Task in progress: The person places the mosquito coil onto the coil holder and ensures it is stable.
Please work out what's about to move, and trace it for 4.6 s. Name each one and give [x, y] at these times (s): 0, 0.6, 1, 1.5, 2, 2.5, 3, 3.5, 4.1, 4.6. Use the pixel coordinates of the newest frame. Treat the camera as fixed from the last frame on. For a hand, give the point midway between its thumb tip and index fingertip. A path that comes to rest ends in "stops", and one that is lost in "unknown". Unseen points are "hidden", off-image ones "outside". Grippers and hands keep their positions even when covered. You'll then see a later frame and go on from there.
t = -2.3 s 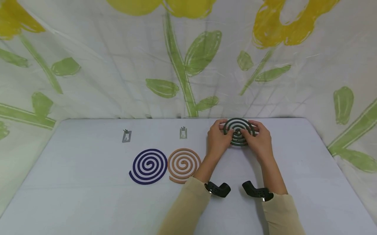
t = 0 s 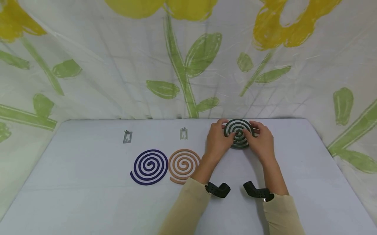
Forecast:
left hand: [229, 126] [227, 124] [220, 134] [198, 149] [179, 160] [172, 165] stops
right hand: [246, 126] [248, 123] [246, 123] [231, 125] [204, 138] [194, 160] [192, 164] stops

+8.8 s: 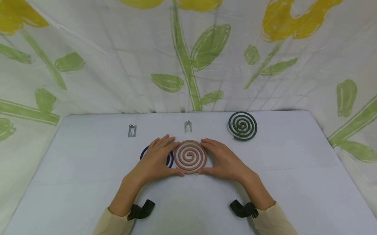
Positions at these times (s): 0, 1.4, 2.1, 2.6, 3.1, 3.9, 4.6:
tan mosquito coil: [190, 156] [190, 151] [190, 146] [190, 137] [191, 130] [188, 126] [189, 124]
left hand: [179, 159] [179, 154] [180, 149] [179, 140] [180, 133] [177, 128] [177, 122]
right hand: [197, 158] [197, 153] [197, 148] [197, 140] [199, 132] [195, 128] [195, 125]

